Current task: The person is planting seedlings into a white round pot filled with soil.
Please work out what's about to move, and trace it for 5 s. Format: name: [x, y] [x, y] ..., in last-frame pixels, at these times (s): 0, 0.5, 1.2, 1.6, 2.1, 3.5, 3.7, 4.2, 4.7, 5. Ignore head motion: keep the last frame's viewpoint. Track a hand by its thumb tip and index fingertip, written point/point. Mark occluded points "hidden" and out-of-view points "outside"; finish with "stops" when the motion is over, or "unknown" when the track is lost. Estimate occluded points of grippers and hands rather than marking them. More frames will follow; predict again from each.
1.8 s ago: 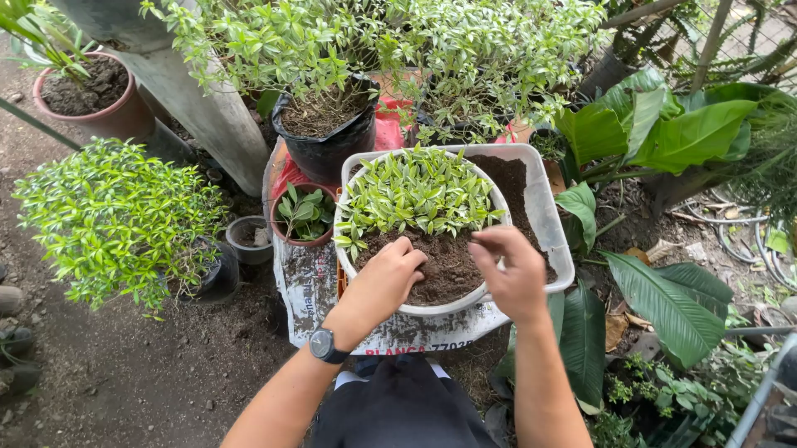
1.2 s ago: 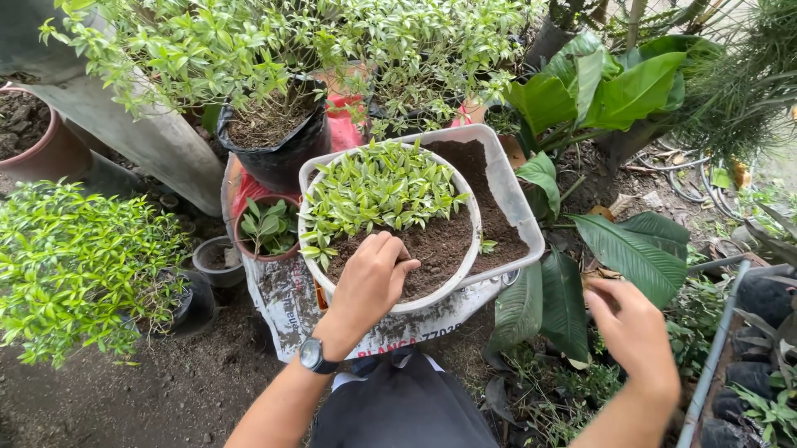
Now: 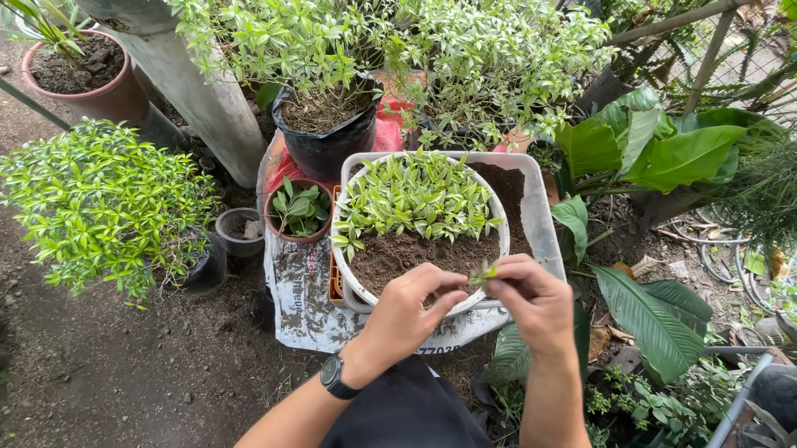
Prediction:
small green seedling: [482, 276] [435, 287] [371, 229] [364, 234] [364, 234] [365, 231] [366, 223] [366, 223] [366, 223] hidden
left hand: [464, 299]/[463, 280] [405, 297]/[403, 290] [390, 300]/[384, 286] [391, 300]/[385, 286] [391, 300]/[385, 286] [367, 265]/[370, 254] [370, 260]/[370, 251] [374, 254]/[373, 250] [388, 268]/[380, 259] [377, 276]/[383, 266]
right hand: [496, 285]/[497, 275] [420, 300]/[417, 282] [379, 237]/[373, 221] [376, 241]/[367, 229] [382, 242]/[370, 231] [392, 251]/[386, 235] [397, 249]/[387, 241] [399, 248]/[389, 242] [413, 273]/[401, 253] [448, 277]/[432, 264]

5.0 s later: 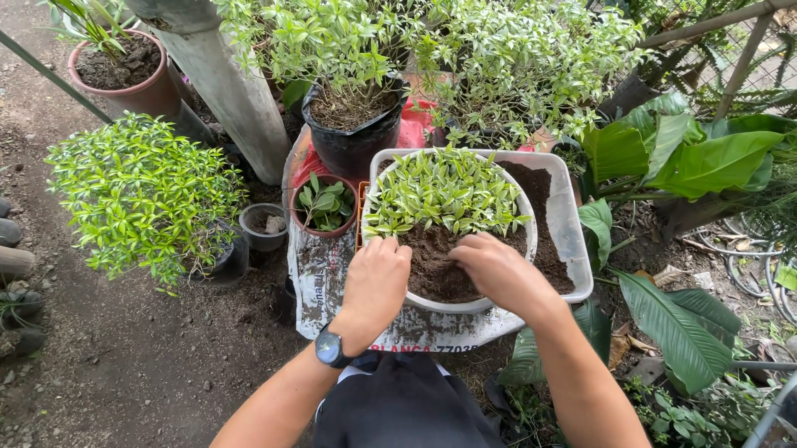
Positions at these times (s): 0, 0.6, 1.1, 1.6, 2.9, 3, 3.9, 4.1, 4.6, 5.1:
left hand: [396, 268]/[402, 259] [408, 275]/[424, 257] [443, 268]/[438, 262] [471, 274]/[469, 266] [561, 309]/[565, 300] [588, 361]/[619, 350] [428, 274]/[430, 261] [426, 279]/[421, 255] [456, 269]/[453, 243] [455, 253]/[464, 237]
right hand: [466, 271]/[451, 258] [466, 270]/[463, 246] [491, 257]/[491, 249] [490, 262]/[489, 254] [573, 308]/[572, 293] [624, 360]/[622, 346] [475, 281]/[459, 266] [517, 264]/[500, 247] [488, 272]/[480, 260] [489, 262]/[478, 247]

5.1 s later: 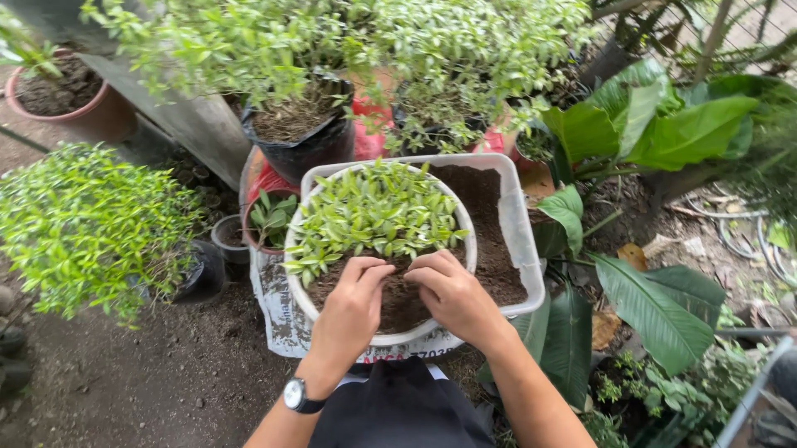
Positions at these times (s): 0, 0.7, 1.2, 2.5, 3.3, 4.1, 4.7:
bunch of green seedlings: hidden hidden hidden [553, 248] [485, 235] stops
left hand: [383, 284]/[391, 266] [387, 277]/[388, 266] [358, 288]/[361, 278] [391, 278]/[392, 267] [396, 284]/[399, 272] [351, 290]/[354, 283] [336, 295]/[336, 287]
right hand: [423, 288]/[408, 275] [536, 248]/[537, 235] [474, 249]/[494, 233] [558, 245]/[555, 243] [559, 235]/[555, 217] [490, 258]/[492, 252] [473, 246]/[477, 245]

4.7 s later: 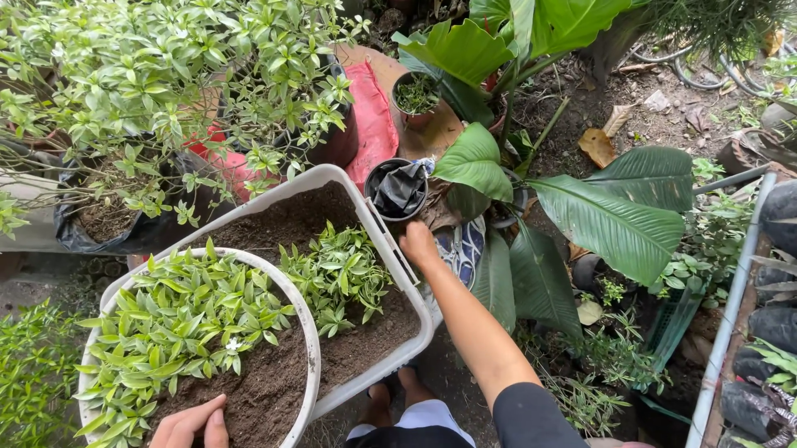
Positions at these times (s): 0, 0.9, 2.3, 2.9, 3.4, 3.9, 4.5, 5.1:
left hand: [219, 408]/[216, 399] [220, 410]/[218, 395] outside/[217, 434] outside/[208, 439] outside outside/[178, 439] outside outside
right hand: [405, 236]/[410, 232] [418, 264]/[410, 260] [361, 322]/[350, 299] [364, 313]/[364, 303] [364, 321]/[353, 307] [363, 324]/[366, 315] [225, 439]/[223, 435] outside

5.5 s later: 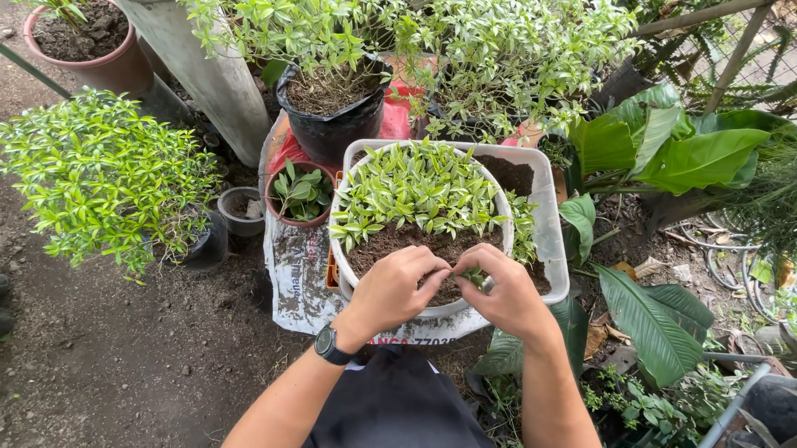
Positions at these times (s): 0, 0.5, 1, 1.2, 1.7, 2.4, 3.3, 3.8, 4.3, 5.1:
small green seedling: [473, 276] [435, 251] [379, 225] [371, 225] [366, 226] [378, 219] [378, 219] [378, 219] hidden hidden
left hand: [445, 276]/[445, 271] [395, 267]/[391, 262] [380, 267]/[379, 260] [378, 269]/[377, 262] [379, 269]/[377, 262] [381, 262]/[378, 253] [374, 253]/[375, 250] [372, 269]/[375, 254] [375, 262]/[384, 245] [397, 260]/[390, 246]
right hand: [459, 282]/[459, 268] [421, 258]/[419, 247] [393, 231]/[390, 215] [388, 233]/[386, 219] [390, 240]/[377, 222] [396, 239]/[390, 215] [408, 250]/[399, 245] [408, 272]/[396, 256] [470, 240]/[459, 226] [521, 242]/[521, 230]

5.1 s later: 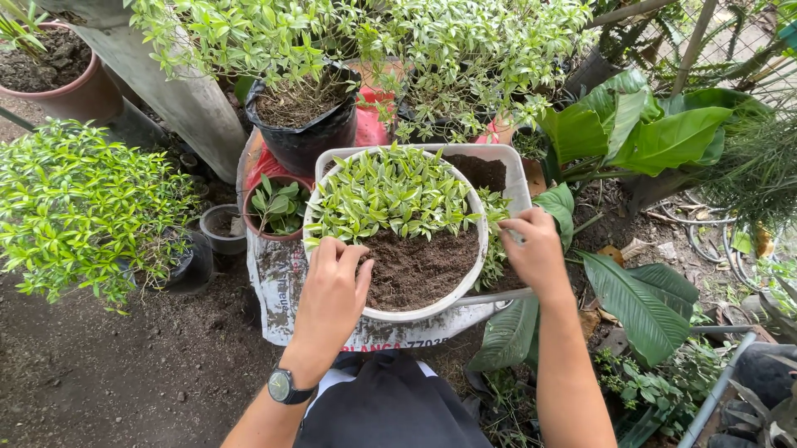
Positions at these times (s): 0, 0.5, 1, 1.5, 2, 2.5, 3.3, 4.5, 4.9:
small green seedling: hidden [480, 243] [417, 265] [393, 242] [372, 227] stops
left hand: [371, 266]/[363, 253] [425, 283]/[424, 261] [395, 284]/[389, 274] [374, 282]/[371, 269] [360, 262]/[360, 259] [360, 263]/[360, 257] [360, 261]/[360, 257] [361, 266]/[363, 261] [365, 273]/[363, 265]
right hand: [497, 237]/[495, 226] [471, 252]/[470, 240] [413, 274]/[410, 262] [400, 255]/[403, 244] [385, 241]/[389, 226] [386, 242]/[386, 225] [380, 242]/[384, 229] [385, 241]/[382, 226] [394, 259]/[396, 243]

